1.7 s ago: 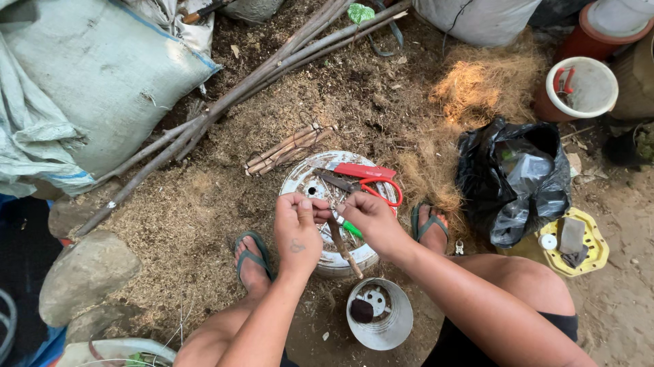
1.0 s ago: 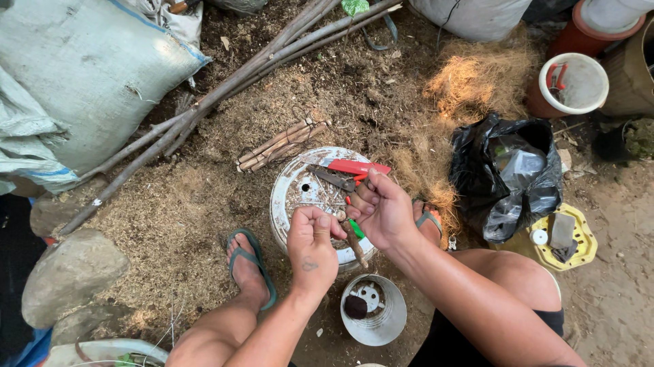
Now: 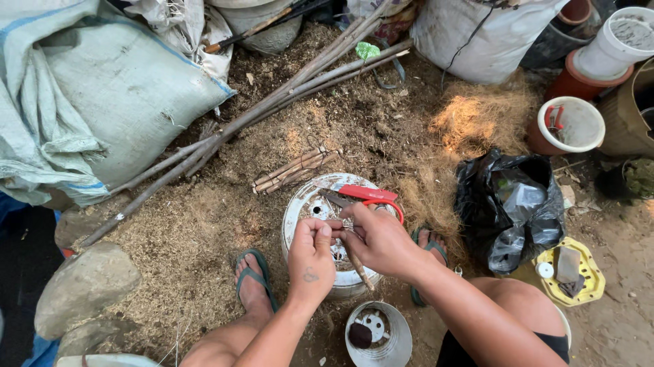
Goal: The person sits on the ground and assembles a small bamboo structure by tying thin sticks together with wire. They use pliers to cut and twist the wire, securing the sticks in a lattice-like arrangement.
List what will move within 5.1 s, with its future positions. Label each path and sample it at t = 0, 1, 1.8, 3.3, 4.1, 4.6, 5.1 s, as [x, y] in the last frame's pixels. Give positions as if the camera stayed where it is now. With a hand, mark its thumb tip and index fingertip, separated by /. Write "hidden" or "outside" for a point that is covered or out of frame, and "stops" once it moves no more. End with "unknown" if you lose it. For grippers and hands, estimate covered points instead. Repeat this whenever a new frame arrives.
short wooden stick: [352, 255] [349, 267] [333, 251] [336, 257] [326, 237] [323, 237] [328, 240]
black string: [339, 228] [340, 246] [334, 241] [341, 245] [327, 246] [325, 247] [334, 246]
left hand: [327, 226]/[328, 227] [339, 250]/[336, 234] [330, 246]/[326, 230] [339, 247]/[339, 244] [309, 227]/[307, 229] [309, 222]/[306, 225] [320, 228]/[319, 230]
right hand: [344, 238]/[343, 218] [347, 270]/[341, 267] [340, 246]/[339, 243] [347, 243]/[342, 242] [344, 250]/[337, 252] [339, 254]/[333, 258] [346, 249]/[344, 250]

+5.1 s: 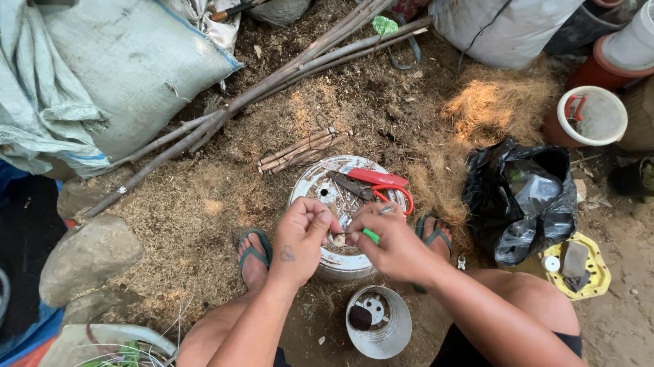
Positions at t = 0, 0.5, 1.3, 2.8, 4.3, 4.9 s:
short wooden stick: [336, 226] [339, 231] [343, 237] [347, 248] [333, 218] [300, 228]
black string: [341, 233] [350, 232] [346, 228] [350, 234] [332, 234] [312, 212]
left hand: [328, 214]/[327, 216] [351, 235]/[346, 231] [341, 238]/[343, 218] [344, 239]/[344, 229] [321, 204]/[322, 206] [242, 171]/[246, 178]
right hand: [354, 236]/[352, 237] [349, 247]/[349, 245] [349, 233]/[350, 232] [353, 230]/[350, 233] [345, 248]/[340, 251] [344, 226]/[340, 219]

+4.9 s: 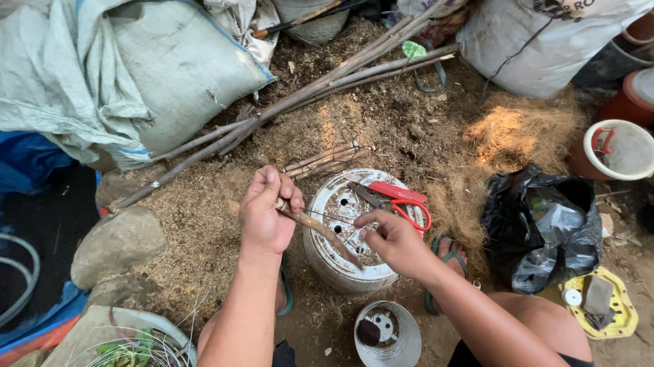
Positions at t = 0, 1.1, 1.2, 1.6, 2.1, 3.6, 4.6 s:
short wooden stick: [320, 230] [312, 214] [306, 219] [303, 227] [311, 226] [323, 237] [326, 251]
black string: [332, 217] [335, 214] [336, 214] [353, 200] [352, 201] [359, 210] [373, 220]
left hand: [271, 173]/[275, 179] [296, 184]/[300, 168] [299, 185]/[304, 171] [294, 180]/[305, 171] [300, 180]/[312, 177] [317, 187]/[321, 184] [365, 226]/[359, 202]
right hand: [361, 234]/[358, 227] [356, 245]/[351, 238] [363, 238]/[359, 235] [402, 218]/[395, 219] [405, 227]/[399, 227] [392, 227]/[388, 232] [378, 225]/[371, 214]

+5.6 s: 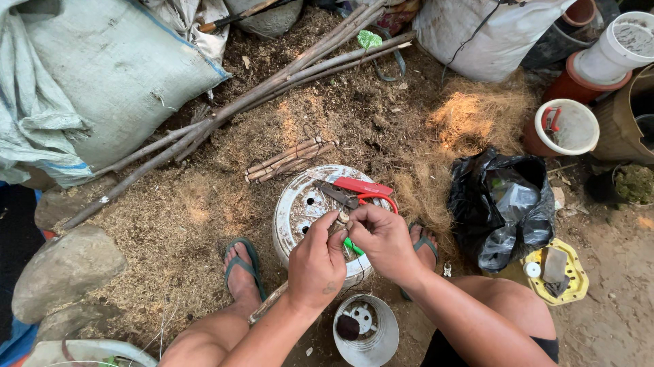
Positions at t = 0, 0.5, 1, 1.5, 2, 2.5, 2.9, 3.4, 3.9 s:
short wooden stick: [294, 271] [295, 275] [313, 245] [323, 234] [325, 233] [305, 224] [317, 283] [324, 284] [326, 271]
black string: [344, 226] [344, 228] [338, 228] [340, 226] [347, 246] [335, 228] [340, 236] [336, 235] [340, 231]
left hand: [340, 232]/[333, 213] [342, 233]/[337, 213] [332, 227]/[334, 211] [326, 227]/[320, 215] [327, 231]/[322, 216] [318, 217]/[309, 199] [315, 217]/[320, 216] [316, 220]/[326, 222] [322, 222]/[328, 222]
right hand: [351, 226]/[349, 225] [348, 226]/[349, 229] [346, 231]/[343, 227] [350, 224]/[348, 232] [351, 230]/[344, 232] [350, 235]/[345, 239] [345, 238]/[344, 227] [344, 237]/[337, 236] [353, 231]/[351, 233]

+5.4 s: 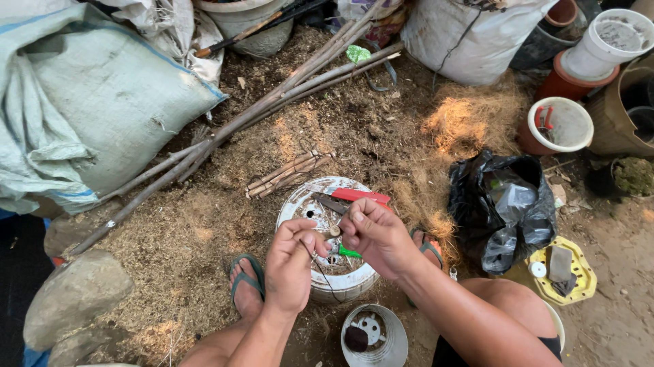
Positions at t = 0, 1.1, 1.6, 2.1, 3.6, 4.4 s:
short wooden stick: [332, 236] [284, 269] [296, 248] [300, 281] [299, 282] [305, 279]
black string: [320, 263] [303, 279] [329, 250] [336, 250] [338, 251] hidden
green lighter: [348, 252] [340, 246] [346, 229] [350, 237] [352, 236] [342, 246]
left hand: [307, 234]/[314, 229] [301, 223]/[301, 221] [318, 225]/[316, 231] [329, 234]/[328, 240] [331, 239]/[329, 245] [312, 215]/[312, 221]
right hand: [358, 213]/[355, 218] [342, 255]/[346, 242] [343, 213]/[337, 219] [356, 218]/[344, 233] [358, 214]/[344, 235] [342, 250]/[348, 241]

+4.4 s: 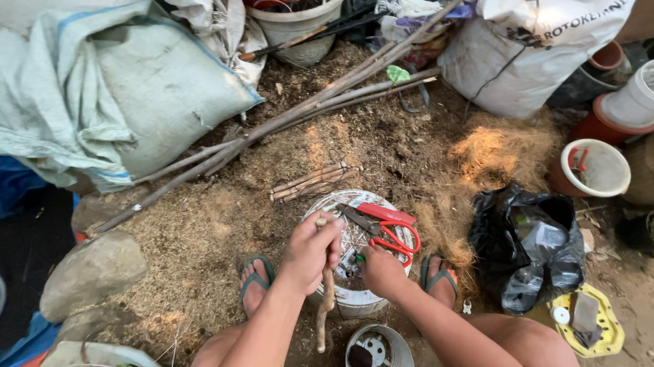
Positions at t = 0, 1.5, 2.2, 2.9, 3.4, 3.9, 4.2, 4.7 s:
short wooden stick: [327, 285] [266, 208] [296, 222] [325, 258] [304, 247] [299, 245] stops
black string: hidden [326, 227] [324, 255] [354, 224] [338, 195] [335, 180] [337, 188] [331, 188]
left hand: [340, 223]/[339, 229] [281, 182]/[273, 196] [229, 186]/[262, 186] [336, 221]/[344, 216] [319, 187]/[328, 182] [326, 201]/[318, 192] [328, 194]/[305, 193] [330, 193]/[307, 200]
right hand: [358, 263]/[364, 255] [357, 255]/[354, 259] [352, 264]/[349, 251] [360, 254]/[353, 238] [378, 240]/[367, 229] [379, 237]/[370, 226] [379, 241]/[369, 230] [373, 246]/[369, 235]

